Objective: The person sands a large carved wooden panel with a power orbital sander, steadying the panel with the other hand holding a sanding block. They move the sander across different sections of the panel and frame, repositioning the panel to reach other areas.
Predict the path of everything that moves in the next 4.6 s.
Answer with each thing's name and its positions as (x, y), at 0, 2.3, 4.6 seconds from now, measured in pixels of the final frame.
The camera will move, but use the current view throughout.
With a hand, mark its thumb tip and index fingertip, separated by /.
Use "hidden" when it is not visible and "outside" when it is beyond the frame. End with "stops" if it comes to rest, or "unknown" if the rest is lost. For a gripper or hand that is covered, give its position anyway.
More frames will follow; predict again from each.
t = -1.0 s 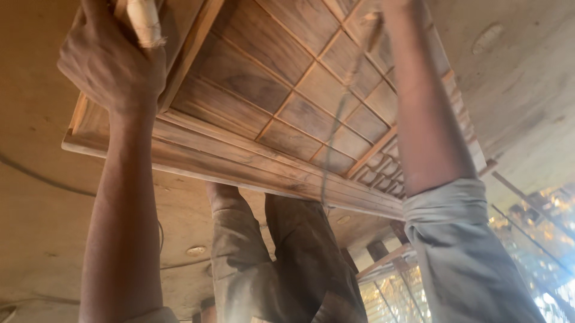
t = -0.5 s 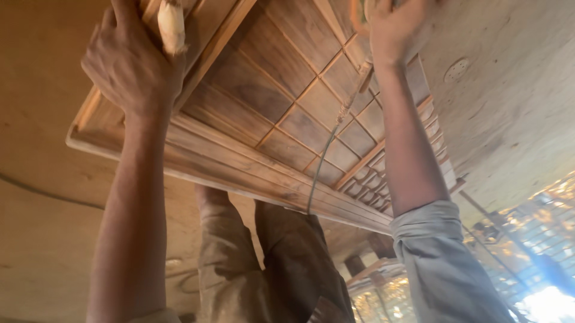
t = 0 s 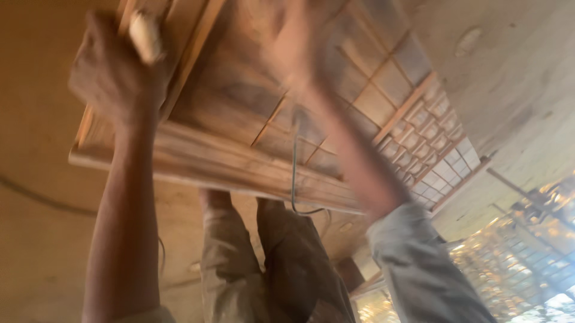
orbital sander with yellow disc: (274, 22) (322, 31) (328, 160)
large carved wooden panel: (287, 112) (322, 116) hidden
left hand: (147, 25)/(115, 30) (95, 58)/(83, 48) unknown
right hand: (258, 12)/outside (314, 46)/(334, 21) (320, 163)/(334, 159)

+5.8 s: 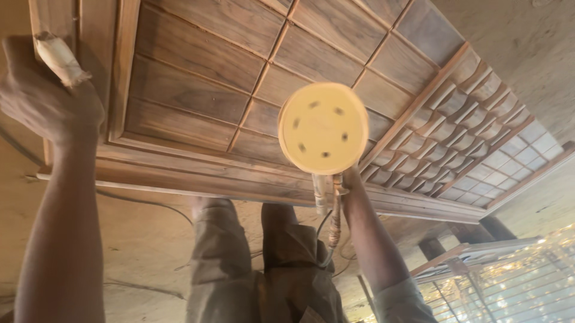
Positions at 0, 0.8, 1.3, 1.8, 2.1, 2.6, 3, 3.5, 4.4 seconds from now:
orbital sander with yellow disc: (323, 130) (286, 42) outside (321, 21) (379, 69) (412, 103) (406, 98) (320, 29) outside
large carved wooden panel: (296, 103) (281, 100) (228, 70) (249, 67) (274, 90) (306, 115) (301, 115) (289, 110) (252, 88)
left hand: (60, 66)/(50, 55) (85, 44)/(68, 56) (84, 38)/(51, 36) (89, 53)/(71, 55) (86, 63)/(51, 56) (42, 81)/(31, 81) (47, 85)/(27, 79) (95, 54)/(56, 54) (89, 40)/(54, 39)
right hand: (331, 115)/(316, 113) (284, 46)/(323, 12) outside outside (386, 50)/(415, 36) (421, 88)/(448, 81) (414, 85)/(443, 75) (321, 16)/outside outside

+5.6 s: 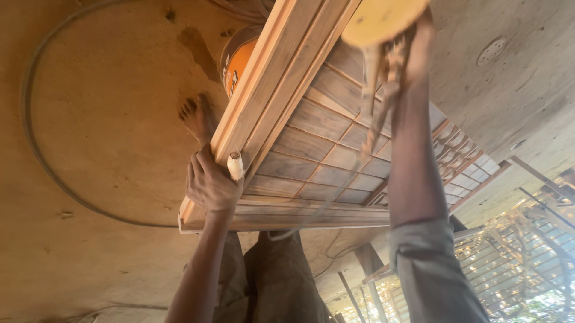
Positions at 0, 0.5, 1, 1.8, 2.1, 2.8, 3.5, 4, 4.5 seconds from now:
orbital sander with yellow disc: (386, 20) (330, 102) (328, 105) (284, 175) (272, 189) (269, 196) (291, 169) (353, 70) (369, 36)
large carved wooden panel: (337, 148) (338, 162) (322, 162) (321, 158) (319, 166) (316, 158) (320, 143) (326, 146) (337, 143)
left hand: (240, 149)/(209, 145) (234, 145)/(210, 141) (223, 138)/(220, 142) (232, 139)/(220, 129) (229, 140)/(221, 132) (227, 136)/(217, 140) (227, 137)/(217, 142) (221, 144)/(218, 146) (218, 146)/(215, 155)
right hand: outside (354, 97)/(336, 94) (352, 106)/(337, 99) (306, 169)/(291, 167) (291, 184)/(276, 184) (286, 186)/(273, 187) (310, 160)/(295, 158) (387, 61)/(367, 59) outside

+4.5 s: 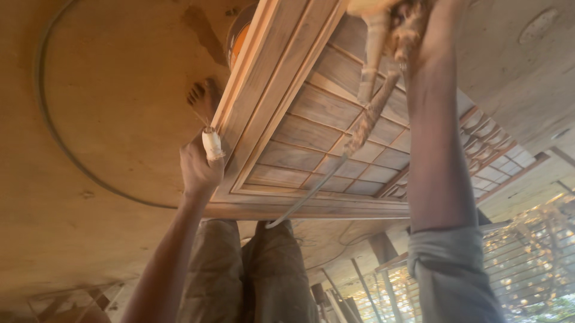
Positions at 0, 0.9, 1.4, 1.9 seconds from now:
orbital sander with yellow disc: (382, 11) (266, 186) (343, 192) (294, 193)
large carved wooden panel: (341, 135) (355, 166) (345, 172) (348, 183)
left hand: (216, 138)/(214, 147) (204, 145)/(191, 125) (260, 203)/(244, 181) (307, 243)/(281, 219)
right hand: outside (276, 188)/(279, 175) (343, 199)/(351, 177) (293, 190)/(294, 175)

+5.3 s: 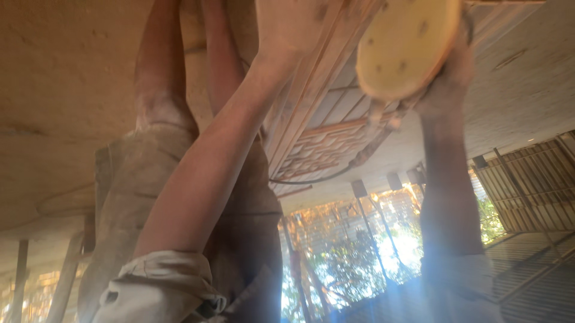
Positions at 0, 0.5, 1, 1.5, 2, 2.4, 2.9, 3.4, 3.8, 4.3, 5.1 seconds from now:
orbital sander with yellow disc: (411, 49) (373, 72) (307, 147) (297, 144) (310, 139) (310, 143) (276, 154) (254, 176) (256, 177) (274, 159) (253, 181)
large carved wooden panel: hidden hidden (326, 125) (308, 122) (321, 113) (324, 118) (269, 134) stops
right hand: (456, 28)/(429, 15) (402, 62)/(392, 53) (316, 135)/(316, 129) (307, 133)/(305, 130) (320, 129)/(317, 121) (323, 132)/(319, 127) (281, 155)/(286, 146) (255, 177)/(266, 173) (255, 179)/(265, 169) (282, 154)/(285, 133) (244, 186)/(245, 175)

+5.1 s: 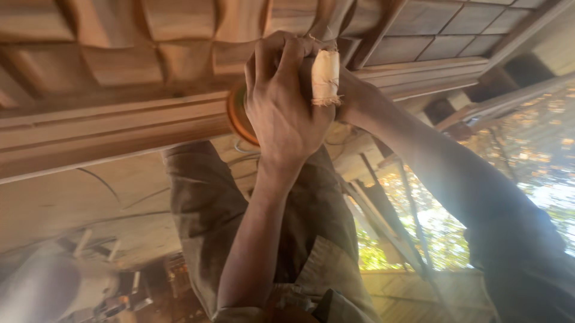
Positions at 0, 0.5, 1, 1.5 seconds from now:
orbital sander with yellow disc: (261, 106) (330, 89) (235, 104) (180, 123)
left hand: (325, 79)/(303, 59) (397, 62)/(382, 32) (280, 51)/(265, 39) (126, 75)/(129, 56)
right hand: (294, 106)/(286, 84) (356, 81)/(350, 67) (258, 95)/(252, 84) (122, 111)/(118, 94)

